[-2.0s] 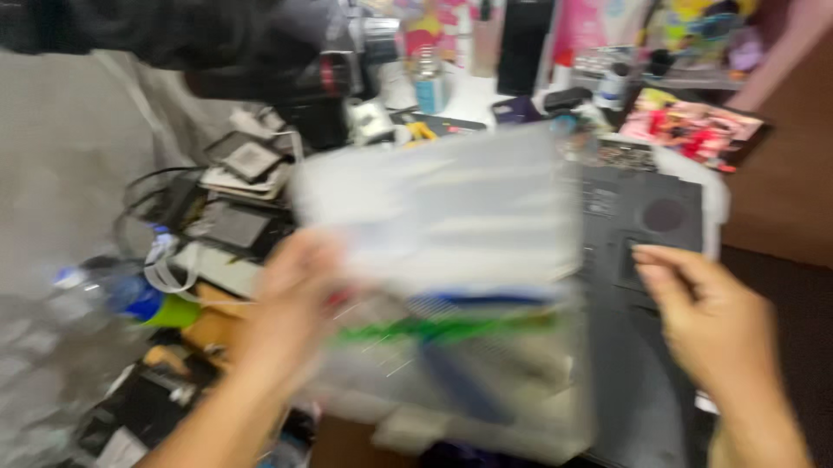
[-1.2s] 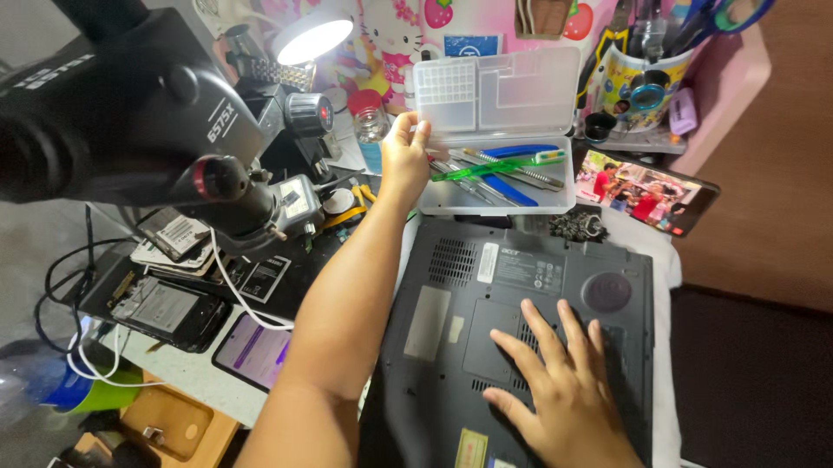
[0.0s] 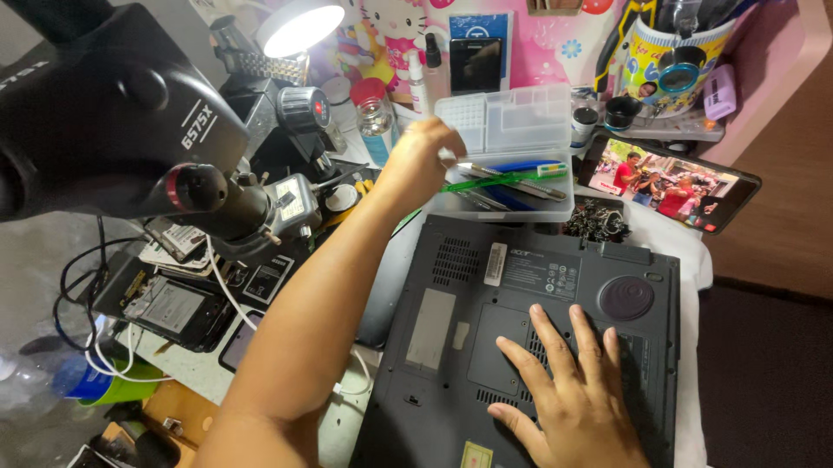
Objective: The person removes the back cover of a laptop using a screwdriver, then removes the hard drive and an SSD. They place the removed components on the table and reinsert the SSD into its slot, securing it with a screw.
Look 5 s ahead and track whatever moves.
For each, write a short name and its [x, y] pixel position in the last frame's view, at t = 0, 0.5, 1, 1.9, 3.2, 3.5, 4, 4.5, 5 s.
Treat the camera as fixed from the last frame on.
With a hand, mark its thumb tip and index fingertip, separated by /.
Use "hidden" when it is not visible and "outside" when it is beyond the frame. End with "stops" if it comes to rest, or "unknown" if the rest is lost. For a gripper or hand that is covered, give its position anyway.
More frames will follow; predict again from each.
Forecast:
red-capped precision screwdriver: [476, 169] [498, 175] [491, 131] [363, 367] hidden hidden hidden hidden hidden
left hand: [455, 166]/[463, 150] [474, 188]/[472, 184] [475, 146]/[477, 134] [353, 368]/[334, 348] [510, 338]/[555, 305] [527, 338]/[558, 311] [534, 339]/[557, 312] [536, 340]/[523, 336] [519, 356]/[506, 342]
right hand: [491, 410]/[502, 339] [492, 411]/[501, 339] [490, 409]/[501, 338] [615, 346]/[626, 325] [531, 384]/[550, 326] [532, 384]/[543, 329] [532, 385]/[546, 331] [531, 386]/[546, 332] [533, 386]/[548, 337]

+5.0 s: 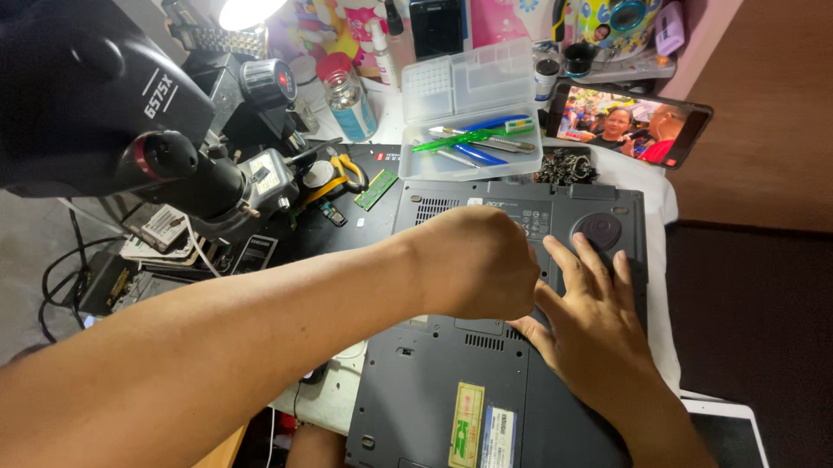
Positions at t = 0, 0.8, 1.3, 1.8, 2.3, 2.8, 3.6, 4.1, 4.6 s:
left hand: [498, 297]/[484, 285] [519, 263]/[517, 256] [522, 272]/[542, 240] [502, 246]/[519, 203] [499, 262]/[507, 237] [511, 278]/[532, 247] [510, 263]/[495, 234] [508, 265]/[502, 228] [507, 259]/[508, 223]
right hand: [514, 324]/[524, 277] [513, 322]/[530, 269] [513, 322]/[530, 268] [513, 320]/[520, 261] [509, 317]/[526, 260] [513, 317]/[533, 263] [509, 318]/[515, 262] [524, 301]/[526, 251] [516, 276]/[523, 268]

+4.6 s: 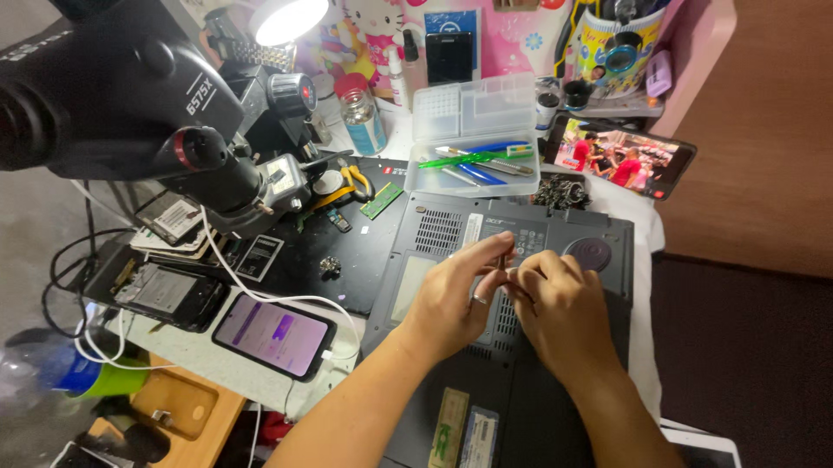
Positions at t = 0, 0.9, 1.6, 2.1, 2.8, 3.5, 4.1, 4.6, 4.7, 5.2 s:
red-capped precision screwdriver: [502, 260] [472, 251] [448, 233] [465, 239] [508, 276] [465, 243] [482, 267] [493, 260] [494, 260] [486, 254]
left hand: [499, 272]/[502, 237] [482, 263]/[450, 225] [460, 253]/[430, 203] [476, 260]/[454, 230] [501, 285]/[488, 278] [469, 256]/[461, 237] [484, 265]/[474, 239] [495, 269]/[494, 234] [495, 269]/[496, 236] [497, 267]/[481, 223]
right hand: [507, 291]/[514, 283] [499, 288]/[508, 279] [497, 283]/[488, 238] [515, 277]/[518, 214] [556, 266]/[558, 236] [503, 297]/[505, 278] stops

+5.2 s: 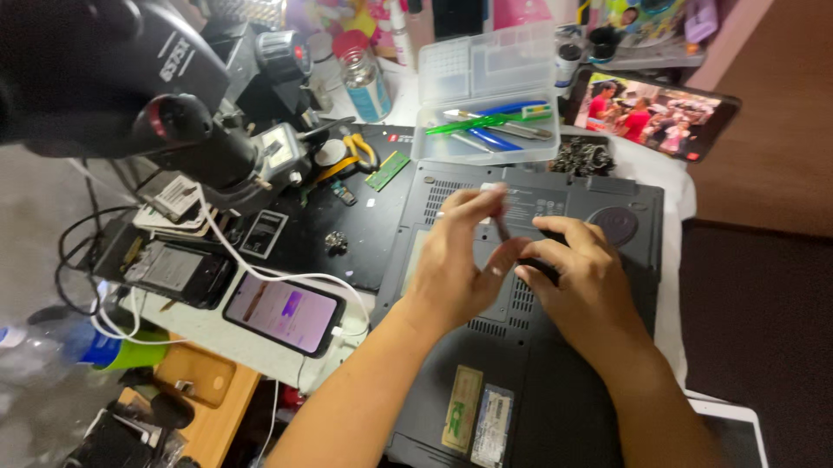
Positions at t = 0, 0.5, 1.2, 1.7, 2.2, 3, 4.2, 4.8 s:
red-capped precision screwdriver: [501, 226] [491, 222] [517, 251] [520, 246] [521, 249] [519, 250] [368, 189] [423, 292]
left hand: [514, 239]/[496, 192] [508, 229]/[482, 183] [515, 263]/[505, 254] [514, 251]/[497, 249] [506, 253]/[499, 253] [511, 261]/[501, 252] [377, 193]/[363, 194] [427, 295]/[411, 267]
right hand: [521, 270]/[524, 252] [521, 268]/[522, 253] [552, 241]/[551, 229] [550, 241]/[546, 230] [550, 241]/[548, 229] [550, 239]/[548, 226] [521, 264]/[518, 250] [513, 286]/[506, 265]

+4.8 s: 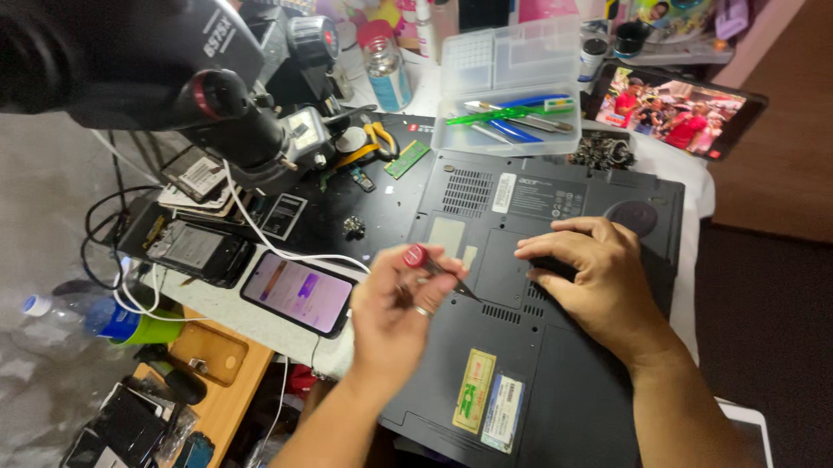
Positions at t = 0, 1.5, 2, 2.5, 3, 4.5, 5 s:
red-capped precision screwdriver: [444, 276] [520, 290] [525, 302] [531, 313] [536, 323] [530, 310] [532, 313]
left hand: [447, 279]/[432, 250] [509, 300]/[528, 282] [511, 300]/[503, 299] [500, 338]/[487, 332] [500, 307]/[491, 309] [504, 300]/[521, 281] [506, 300]/[518, 278]

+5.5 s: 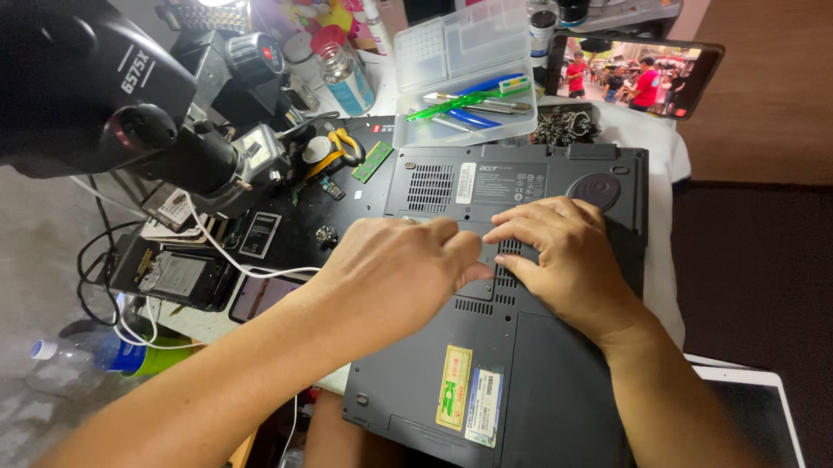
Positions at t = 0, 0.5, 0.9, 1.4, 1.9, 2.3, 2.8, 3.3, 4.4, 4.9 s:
red-capped precision screwdriver: [499, 324] [498, 342] [501, 353] [520, 345] [465, 284] [479, 289] [431, 257] [368, 262] [421, 261] [426, 269]
small black laptop cover panel: [476, 279] [476, 279] [476, 279] [476, 279] [477, 225] [477, 218] [488, 230] [540, 173] [458, 212] [460, 212]
left hand: [474, 281]/[453, 260] [460, 309]/[475, 295] [483, 300]/[484, 293] [488, 301]/[489, 290] [468, 271]/[451, 262] [488, 230]/[457, 248] [454, 208]/[432, 232] [413, 201]/[436, 205] [491, 240]/[496, 240] [490, 241]/[494, 241]
right hand: [503, 262]/[498, 241] [514, 247]/[498, 236] [512, 245]/[498, 234] [517, 243]/[499, 234] [505, 238]/[497, 224] [504, 240]/[500, 221] [525, 230]/[517, 219] [592, 204]/[589, 189] [508, 231]/[506, 218] [506, 236]/[514, 223]

